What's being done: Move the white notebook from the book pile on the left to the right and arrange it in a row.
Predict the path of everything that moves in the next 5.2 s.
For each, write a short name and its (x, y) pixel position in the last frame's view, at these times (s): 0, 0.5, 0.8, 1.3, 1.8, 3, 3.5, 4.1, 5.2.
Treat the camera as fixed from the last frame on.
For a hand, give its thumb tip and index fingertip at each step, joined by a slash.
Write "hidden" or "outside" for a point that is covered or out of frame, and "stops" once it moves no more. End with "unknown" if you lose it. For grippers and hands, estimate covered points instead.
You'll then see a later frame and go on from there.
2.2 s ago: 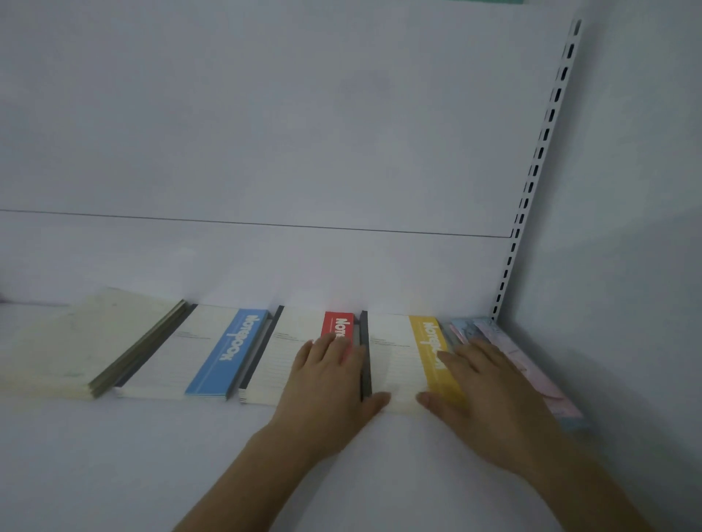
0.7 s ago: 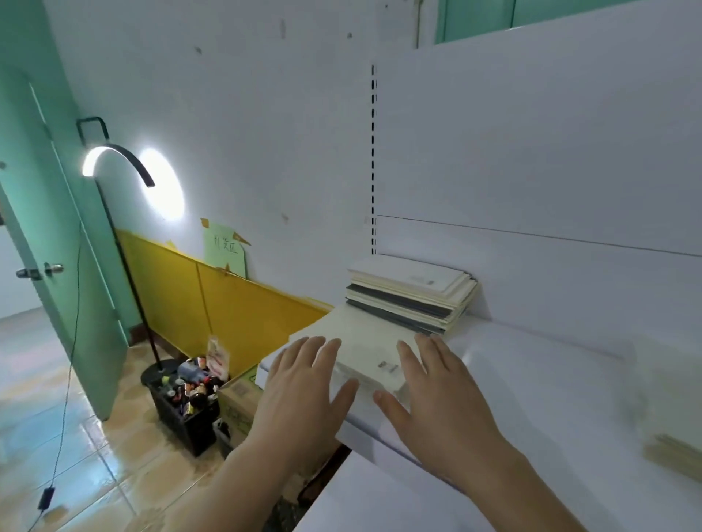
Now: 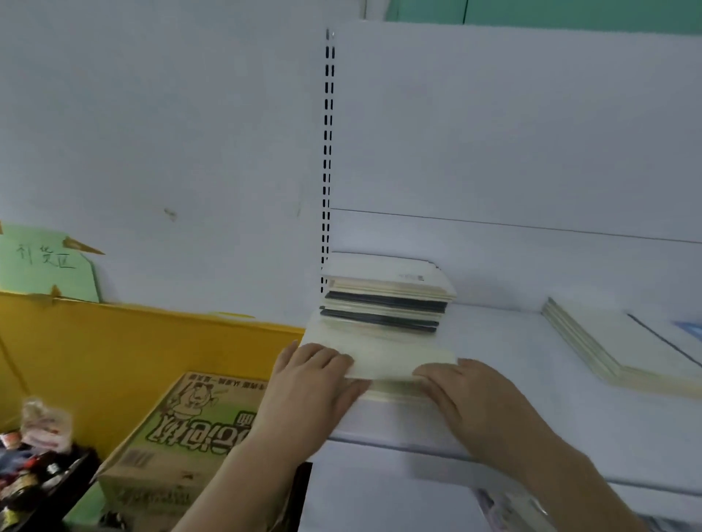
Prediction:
cream speckled notebook: (376, 353) (414, 293) (373, 312) (326, 315) (364, 319) hidden hidden hidden hidden
cream speckled notebook: hidden (311, 356) (343, 357) (408, 359) (448, 331) (546, 335) (551, 334) (540, 329) (521, 336)
cream speckled notebook: hidden hidden hidden hidden hidden (358, 362) (358, 362) (358, 362) (376, 363)
left hand: (367, 378)/(353, 361) (395, 317)/(374, 311) (341, 323)/(338, 300) (291, 321)/(289, 297) (353, 324)/(364, 317) (501, 329)/(478, 330) (524, 375)/(487, 343) (510, 366)/(483, 343) (397, 402)/(372, 351)
right hand: (422, 373)/(413, 380) (496, 321)/(464, 336) (464, 332)/(438, 320) (442, 345)/(437, 349) (533, 343)/(502, 367) (565, 351)/(568, 362) (565, 376)/(554, 340) (561, 368)/(549, 341) (407, 410)/(405, 373)

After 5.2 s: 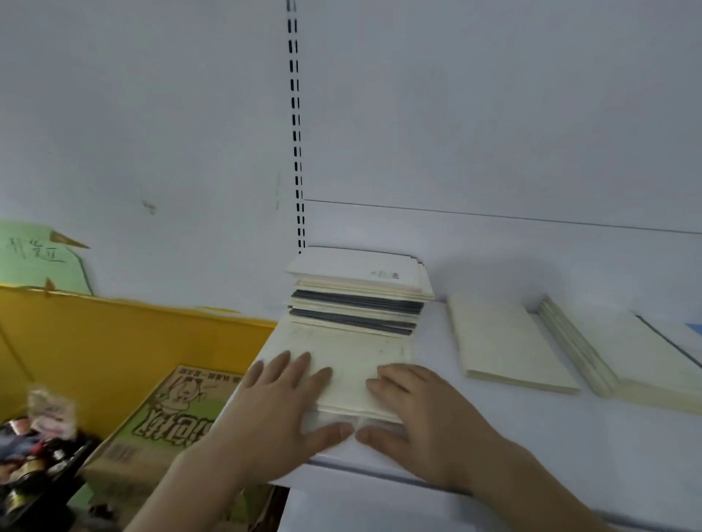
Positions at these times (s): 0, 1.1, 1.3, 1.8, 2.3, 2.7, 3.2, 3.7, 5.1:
cream speckled notebook: (343, 367) (291, 361) (289, 366) (287, 363) (325, 376) hidden hidden hidden hidden
cream speckled notebook: hidden (366, 368) (359, 373) (363, 356) (327, 320) (404, 379) (558, 357) (519, 332) (525, 334)
left hand: (350, 416)/(334, 356) (248, 362)/(217, 298) (243, 364)/(227, 307) (231, 364)/(227, 310) (302, 344)/(304, 305) (364, 357)/(338, 295) (529, 349)/(492, 289) (523, 374)/(488, 327) (506, 362)/(484, 307)
right hand: (360, 425)/(368, 381) (348, 426)/(358, 370) (360, 410)/(362, 382) (396, 380)/(389, 367) (344, 396)/(356, 366) (441, 404)/(468, 357) (598, 386)/(631, 325) (545, 333)/(555, 292) (543, 343)/(551, 295)

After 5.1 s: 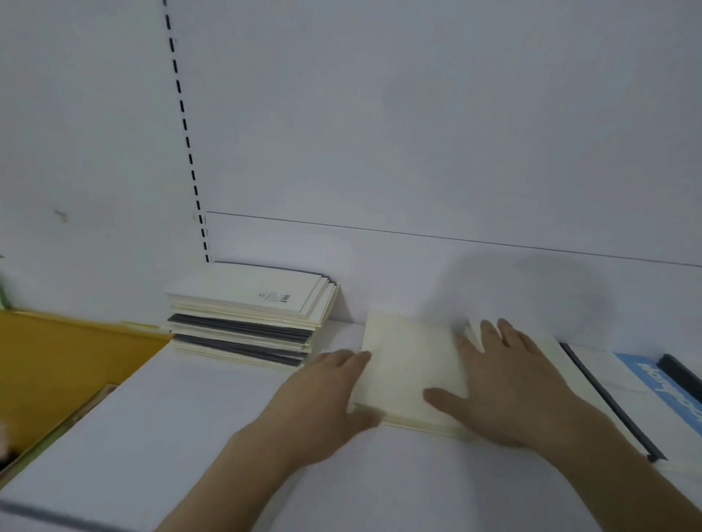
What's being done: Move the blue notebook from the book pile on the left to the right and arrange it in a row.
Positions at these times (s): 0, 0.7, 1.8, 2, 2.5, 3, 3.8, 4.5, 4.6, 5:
blue-striped notebook: (247, 286) (246, 285) (191, 258) (185, 260) (208, 263) hidden hidden hidden hidden hidden
blue-striped notebook: hidden hidden (292, 291) (285, 264) (293, 267) (448, 342) outside (665, 408) (663, 408) (651, 407)
left hand: (384, 403)/(374, 337) (239, 320)/(237, 290) (132, 285)/(121, 244) (120, 286)/(98, 240) (177, 294)/(178, 257) (372, 369)/(371, 318) outside/(693, 399) outside/(636, 420) outside/(630, 424) (690, 466)/(625, 409)
right hand: (424, 383)/(452, 323) (274, 308)/(286, 317) (262, 299)/(282, 315) (283, 259)/(290, 264) (309, 296)/(300, 327) (503, 435)/(509, 388) outside outside outside outside

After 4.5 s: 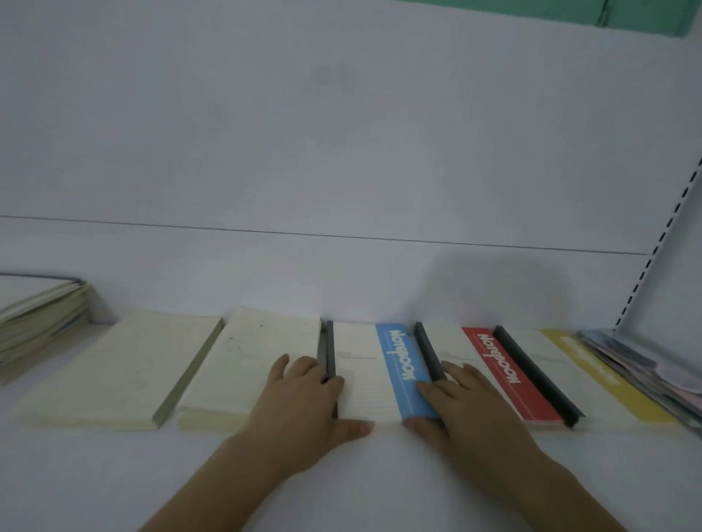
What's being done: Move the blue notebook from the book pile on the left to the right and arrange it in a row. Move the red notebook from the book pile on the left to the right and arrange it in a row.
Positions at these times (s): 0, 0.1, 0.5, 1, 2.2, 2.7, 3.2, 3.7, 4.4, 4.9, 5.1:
blue-striped notebook: (378, 371) (379, 371) (376, 371) (375, 373) (363, 364) stops
red-striped notebook: (27, 292) (27, 292) (27, 292) (27, 292) (27, 292) (27, 298) outside outside outside outside outside
left hand: (370, 426)/(343, 385) (372, 422)/(339, 390) (359, 420)/(339, 377) (361, 403)/(343, 350) outside outside outside outside outside outside outside
right hand: (405, 409)/(414, 387) (411, 416)/(410, 379) (401, 419)/(409, 380) (400, 423)/(401, 366) outside outside outside outside outside outside outside

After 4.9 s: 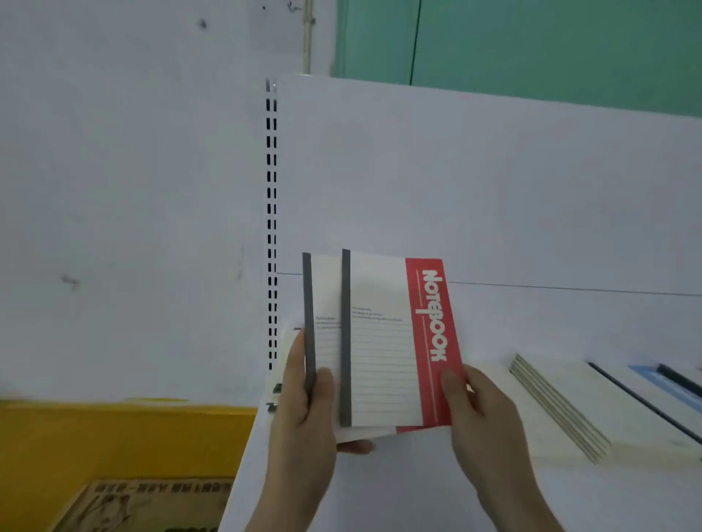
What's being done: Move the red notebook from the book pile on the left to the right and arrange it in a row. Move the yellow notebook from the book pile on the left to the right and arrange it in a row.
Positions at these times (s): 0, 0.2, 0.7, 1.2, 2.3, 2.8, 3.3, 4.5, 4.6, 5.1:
red-striped notebook: (328, 342) (366, 347) hidden hidden hidden hidden hidden hidden hidden hidden
red-striped notebook: (397, 340) (435, 364) outside outside outside outside outside hidden hidden hidden
yellow-striped notebook: (320, 345) (320, 345) (320, 345) (320, 345) (320, 345) (320, 345) (320, 345) (320, 345) (320, 345) (343, 348)
left hand: (326, 364)/(311, 315) (397, 380)/(385, 329) (669, 465)/(642, 386) outside outside outside outside (481, 500)/(418, 438) (441, 467)/(388, 411) (351, 400)/(330, 362)
right hand: (448, 367)/(433, 369) (491, 394)/(469, 392) outside outside outside outside outside (530, 486)/(489, 399) (475, 442)/(453, 373) (402, 374)/(398, 385)

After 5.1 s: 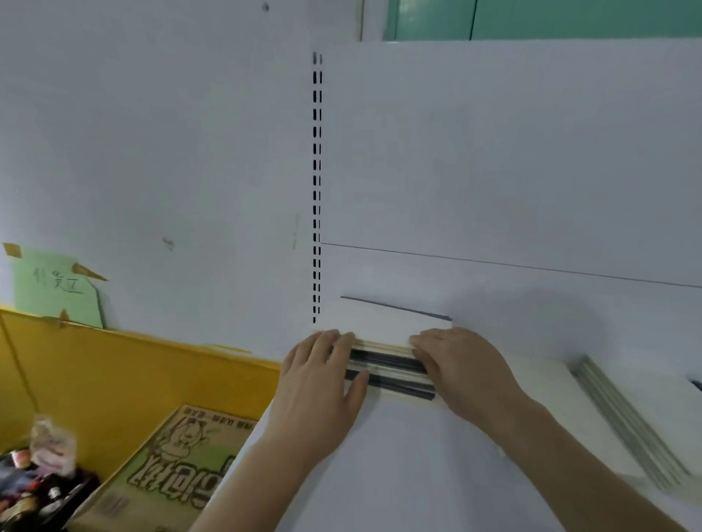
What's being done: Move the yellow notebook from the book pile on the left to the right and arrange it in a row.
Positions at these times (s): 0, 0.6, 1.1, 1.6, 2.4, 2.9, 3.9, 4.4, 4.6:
yellow-striped notebook: (384, 325) (392, 298) (321, 321) (327, 328) hidden hidden hidden hidden hidden
yellow-striped notebook: hidden (315, 315) (408, 329) (447, 259) (586, 425) outside outside outside outside
left hand: (365, 365)/(352, 328) (367, 327)/(355, 289) (286, 341)/(270, 299) (289, 343)/(282, 303) (517, 424)/(513, 370) outside outside outside outside
right hand: (424, 351)/(419, 361) (465, 330)/(442, 349) (410, 352)/(410, 337) (511, 292)/(501, 312) (687, 517)/(673, 454) outside outside outside outside

